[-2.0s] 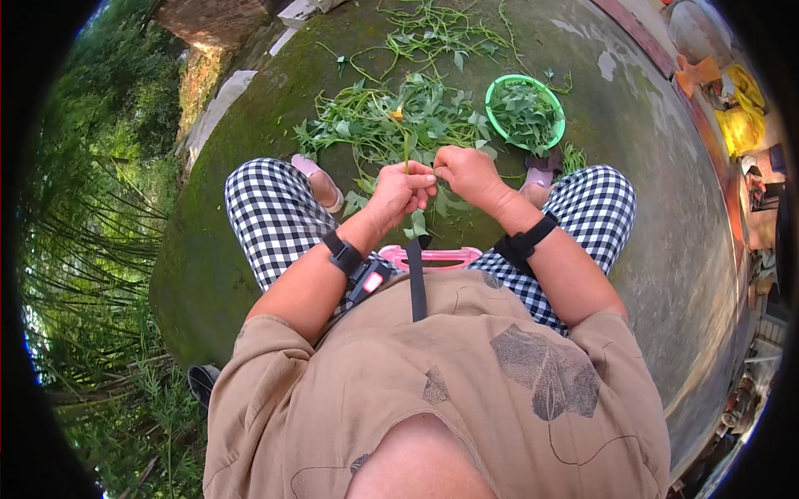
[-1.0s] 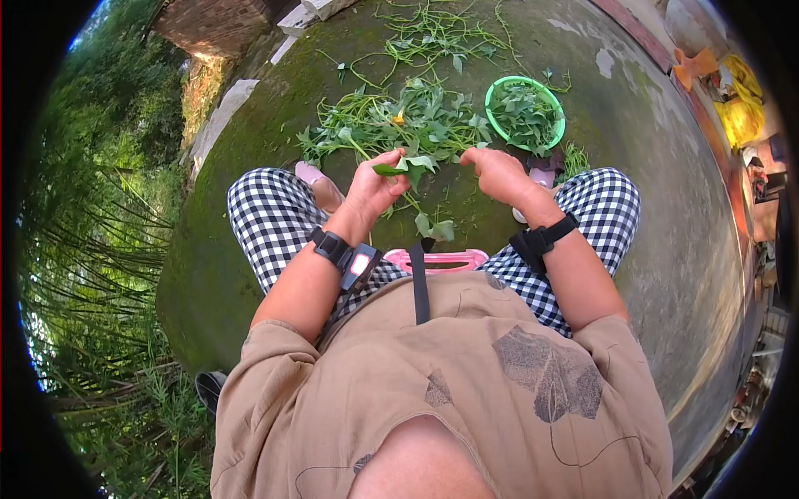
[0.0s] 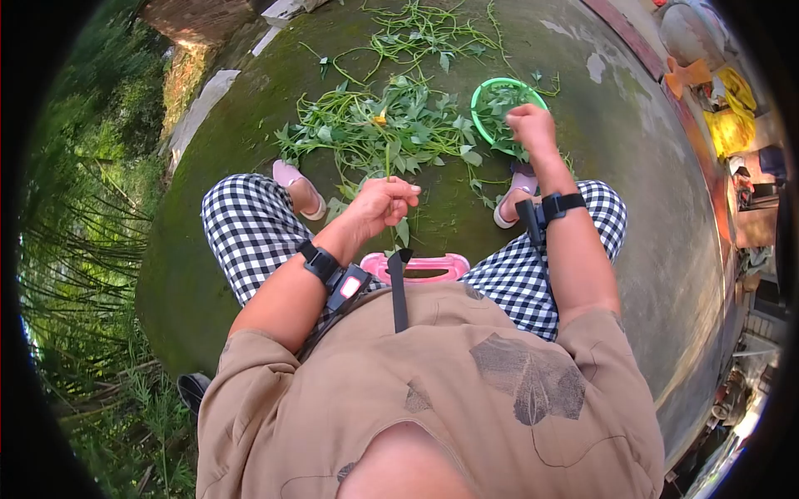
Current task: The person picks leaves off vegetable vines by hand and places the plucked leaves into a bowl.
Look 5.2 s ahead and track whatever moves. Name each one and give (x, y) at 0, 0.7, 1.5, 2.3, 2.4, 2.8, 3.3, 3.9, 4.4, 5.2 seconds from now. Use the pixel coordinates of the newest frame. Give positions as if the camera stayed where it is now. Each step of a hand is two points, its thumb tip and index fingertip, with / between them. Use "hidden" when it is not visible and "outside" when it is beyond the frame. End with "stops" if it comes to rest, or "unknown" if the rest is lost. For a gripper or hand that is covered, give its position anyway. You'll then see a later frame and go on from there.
green leaf with long stalk: (392, 200) (454, 210) (410, 182) (417, 213) (416, 209) (439, 164) (486, 145) (537, 136) (467, 175) (427, 191)
left hand: (414, 189)/(408, 192) (440, 222)/(445, 192) (399, 177)/(402, 177) (405, 188)/(407, 193) (405, 188)/(408, 192) (388, 181)/(388, 187) (367, 192)/(368, 197) (357, 204)/(358, 207) (389, 233)/(386, 228) (424, 197)/(421, 196)
right hand: (507, 119)/(511, 116) (461, 157)/(455, 153) (426, 189)/(427, 181) (420, 200)/(420, 195) (420, 192)/(421, 191) (488, 131)/(485, 131) (557, 118)/(554, 117) (586, 122)/(585, 121) (505, 127)/(502, 126) (446, 186)/(445, 182)

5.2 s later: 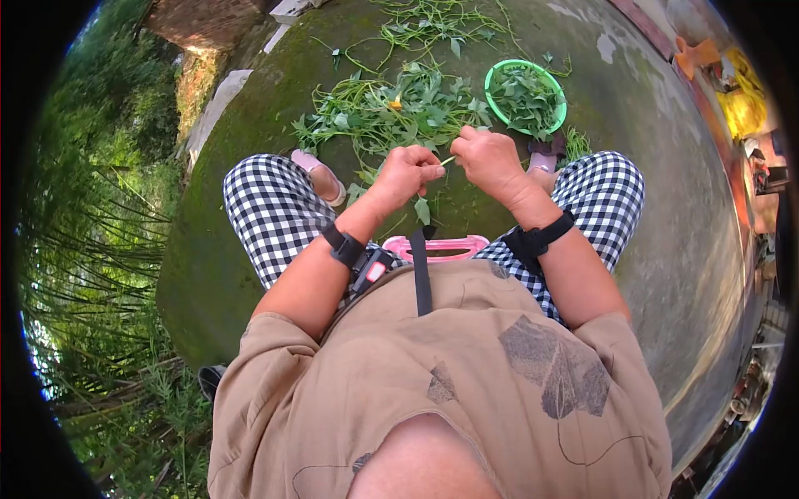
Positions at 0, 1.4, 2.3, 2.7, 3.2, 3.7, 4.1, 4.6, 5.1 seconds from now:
green leaf with long stalk: (444, 163) (422, 179) (431, 171) (415, 136) (367, 141) (394, 156) (415, 168) (432, 168) (448, 183)
left hand: (442, 170)/(438, 170) (427, 160)/(428, 155) (422, 154)/(423, 153) (362, 125)/(365, 126) (318, 123)/(321, 123) (347, 125)/(348, 128) (374, 132)/(376, 139) (380, 137)/(379, 135) (423, 172)/(420, 168)
right hand: (462, 158)/(461, 154) (549, 78)/(553, 73) (436, 161)/(441, 160) (470, 146)/(472, 142) (485, 155)/(482, 142) (461, 151)/(460, 145) (418, 165)/(422, 157) (431, 166)/(437, 166) (439, 174)/(441, 173)

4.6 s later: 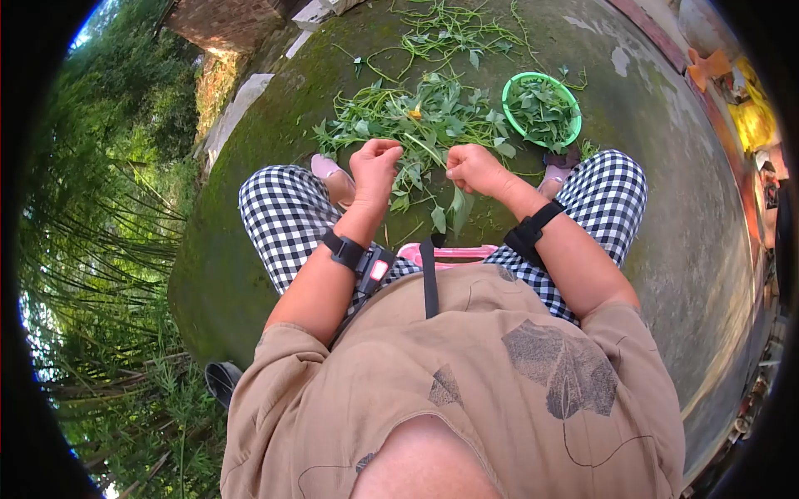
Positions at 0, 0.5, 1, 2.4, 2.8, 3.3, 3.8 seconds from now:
green leaf with long stalk: (449, 178) (464, 194) (451, 185) (455, 193) (448, 193) (487, 138) (470, 140)
left hand: (399, 145)/(398, 144) (440, 182)/(438, 178) (423, 161)/(427, 163) (446, 176)/(446, 180) (439, 177)/(439, 184) (439, 199)/(439, 193) (447, 186)/(444, 155)
right hand: (448, 176)/(454, 176) (456, 184)/(457, 184) (449, 182)/(452, 176) (456, 184)/(455, 178) (449, 176)/(449, 173) (506, 113)/(506, 115) (512, 113)/(511, 116)

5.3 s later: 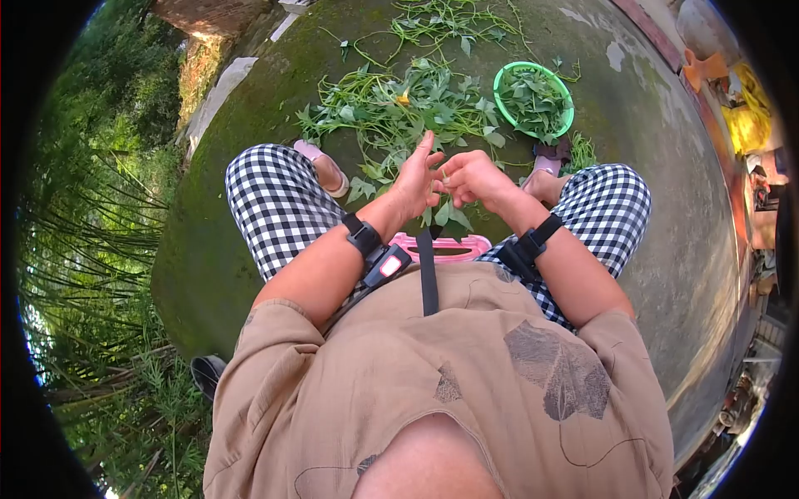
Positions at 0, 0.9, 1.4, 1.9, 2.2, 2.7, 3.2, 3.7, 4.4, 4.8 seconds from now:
long leafy vine: hidden hidden hidden hidden (389, 111) (366, 72) (437, 22) (434, 64) (419, 70) (431, 58)
left hand: (426, 132)/(440, 158) (457, 226)/(472, 202) (401, 142)/(426, 124) (304, 37)/(303, 36) (302, 35)/(305, 37) (310, 29)/(315, 29) (409, 34)/(406, 17) (400, 36)/(407, 43) (389, 4)/(408, 24) (387, 11)/(402, 20)
right hand: (447, 181)/(442, 176) (570, 82)/(570, 82) (450, 147)/(450, 146) (380, 136)/(371, 132) (365, 137)/(359, 128) (378, 29)/(373, 29) outside (475, 28)/(471, 29) (458, 59)/(455, 61) (441, 65)/(438, 72)

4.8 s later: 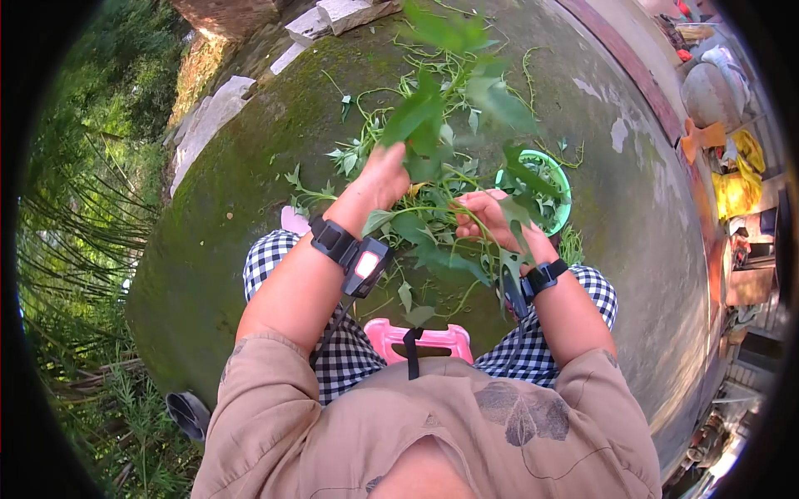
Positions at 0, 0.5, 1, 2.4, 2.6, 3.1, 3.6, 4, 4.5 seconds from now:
long leafy vine: (452, 193) (464, 199) (486, 191) (475, 169) (471, 173) (476, 185) (472, 183) (475, 198) (479, 194)
left hand: (414, 124)/(428, 135) (428, 125)/(440, 132) (433, 152)/(435, 136) (423, 132)/(421, 126) (444, 155)/(446, 150) (472, 193)/(474, 189) (469, 181)/(462, 184) (465, 161)/(467, 166) (388, 86)/(390, 87)
right hand: (461, 201)/(455, 206) (466, 191)/(461, 198) (480, 175)/(474, 185) (495, 174)/(507, 182) (487, 179)/(495, 189) (482, 178)/(483, 189) (479, 181)/(481, 194) (480, 182)/(486, 191) (509, 183)/(509, 192)

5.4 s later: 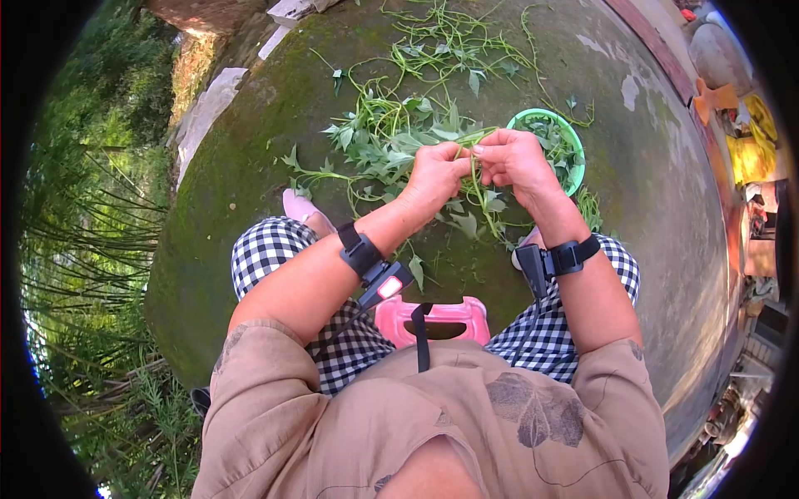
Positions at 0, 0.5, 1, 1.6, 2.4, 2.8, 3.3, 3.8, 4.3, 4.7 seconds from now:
long leafy vine: (467, 162) (467, 176) (453, 192) (471, 132) (459, 156) (455, 154) (459, 155) (461, 153) (452, 149) (453, 160)
left hand: (475, 162)/(476, 163) (465, 170)/(459, 166) (447, 180)/(448, 187) (317, 48)/(324, 44) (466, 137)/(461, 149) (458, 133)/(450, 142) (459, 131)/(455, 136) (465, 135)/(463, 137) (404, 78)/(408, 81) (277, 52)/(287, 47)
right hand: (478, 147)/(480, 149) (480, 156)/(484, 157) (455, 171)/(465, 176) (511, 143)/(517, 148) (476, 141)/(478, 145) (473, 141)/(472, 137) (476, 142)/(475, 133) (482, 143)/(478, 137) (487, 145)/(482, 135) (499, 155)/(495, 148)

